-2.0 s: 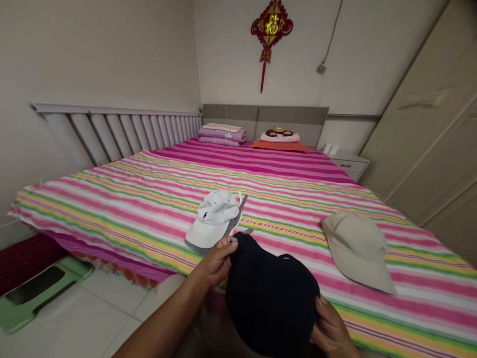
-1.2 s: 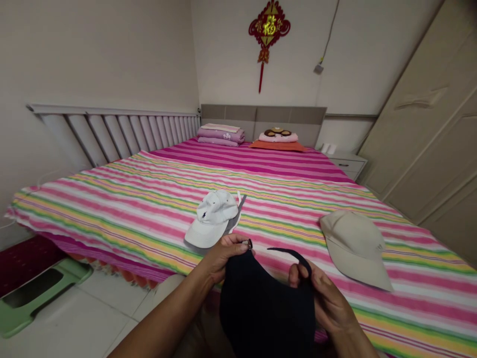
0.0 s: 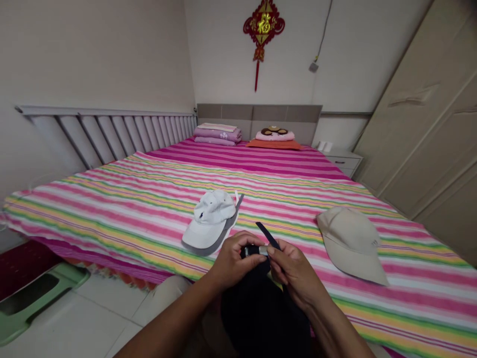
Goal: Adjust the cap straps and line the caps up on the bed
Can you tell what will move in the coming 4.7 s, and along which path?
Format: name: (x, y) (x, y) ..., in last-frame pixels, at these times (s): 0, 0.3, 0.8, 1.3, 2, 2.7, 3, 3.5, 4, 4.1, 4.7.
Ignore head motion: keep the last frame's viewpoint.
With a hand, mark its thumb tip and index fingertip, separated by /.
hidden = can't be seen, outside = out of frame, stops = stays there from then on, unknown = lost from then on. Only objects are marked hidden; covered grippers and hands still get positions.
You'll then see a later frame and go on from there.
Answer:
left hand: (264, 257)/(265, 246) (259, 253)/(261, 245) (251, 245)/(253, 241) (251, 248)/(252, 241) (253, 252)/(253, 244) (257, 259)/(257, 249) (258, 258)/(258, 249) (259, 261)/(260, 252) (257, 262)/(257, 250) (257, 262)/(257, 252) (258, 266)/(257, 256)
right hand: (266, 243)/(272, 255) (273, 239)/(268, 251) (274, 247)/(279, 260) (273, 251)/(279, 264) (271, 254)/(277, 267) (268, 254)/(270, 268) (265, 253)/(267, 261) (267, 251)/(271, 266) (265, 255)/(268, 266) (264, 257)/(268, 269) (261, 259)/(267, 270)

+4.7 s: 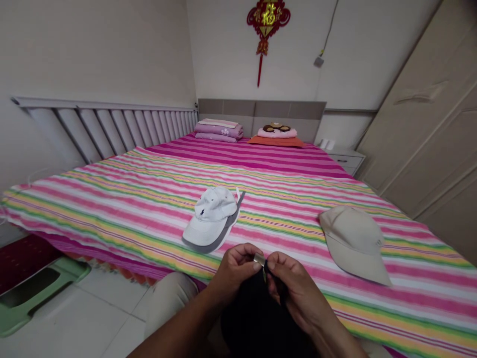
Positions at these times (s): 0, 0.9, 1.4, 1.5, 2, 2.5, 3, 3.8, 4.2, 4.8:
dark navy baseball cap: (260, 316) (258, 314) (257, 314) (257, 313) (259, 314) (258, 314) (259, 315) (262, 324) stops
left hand: (262, 266)/(260, 255) (259, 267)/(259, 259) (257, 257)/(258, 257) (260, 262)/(256, 256) (256, 263)/(253, 258) (256, 264)/(254, 261) (256, 262)/(255, 261) (258, 268)/(254, 268) (254, 267)/(252, 255) (254, 258)/(256, 262)
right hand: (265, 258)/(270, 269) (267, 270)/(273, 262) (262, 266)/(275, 264) (261, 266)/(274, 264) (266, 263)/(270, 278) (264, 260)/(270, 280) (262, 262)/(268, 273) (263, 268)/(270, 276) (268, 263)/(269, 285) (280, 261)/(289, 282)

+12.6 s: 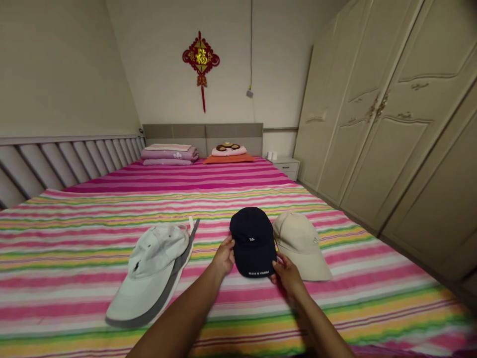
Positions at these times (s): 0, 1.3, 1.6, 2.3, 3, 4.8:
dark navy baseball cap: (253, 241) (258, 245) (259, 250) stops
left hand: (239, 240)/(237, 233) (245, 252)/(242, 247) (246, 265)/(246, 275) (256, 279)/(259, 287) (258, 292)/(260, 303) (70, 332)/(68, 347)
right hand: (270, 259)/(272, 252) (282, 269)/(279, 270) (305, 279)/(307, 290) unknown

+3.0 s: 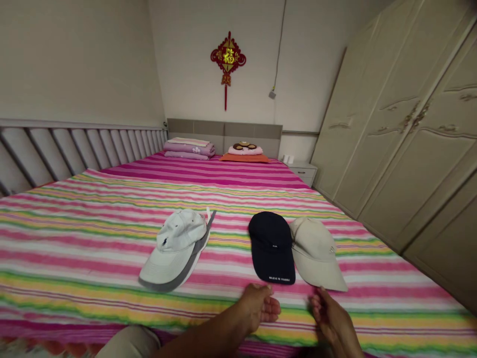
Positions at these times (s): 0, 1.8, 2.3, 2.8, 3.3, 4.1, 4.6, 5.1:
white baseball cap: (177, 242) (177, 242) (143, 242) (142, 234) (141, 229) (205, 289) (209, 304) (224, 312)
left hand: (270, 282)/(271, 291) (113, 283)/(111, 295) (112, 285)/(110, 285) (127, 268)/(123, 263) (120, 260)/(116, 249) unknown

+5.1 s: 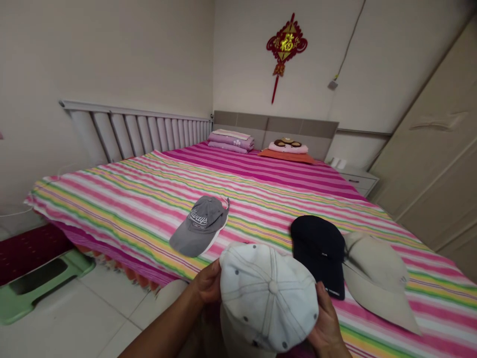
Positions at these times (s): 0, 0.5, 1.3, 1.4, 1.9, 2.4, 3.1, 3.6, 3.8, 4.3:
white baseball cap: (267, 297) (269, 299) (261, 308) (261, 307) (260, 316) (261, 323) (264, 323) (259, 329) (259, 329) (260, 336)
left hand: (225, 263)/(232, 256) (234, 273)/(241, 258) (234, 266)/(241, 258) (235, 267)/(243, 260) (245, 269)/(248, 263) (252, 273)/(257, 256) (255, 269)/(262, 252) (266, 273)/(269, 262) (265, 274)/(272, 264) (263, 266)/(270, 266)
right hand: (314, 280)/(297, 280) (313, 284)/(305, 282) (301, 308)/(286, 282) (304, 314)/(287, 286) (313, 319)/(300, 301) (316, 319)/(310, 309) (326, 302)/(317, 302) (322, 300)/(315, 297) (322, 301)/(314, 297) (325, 307)/(318, 310)

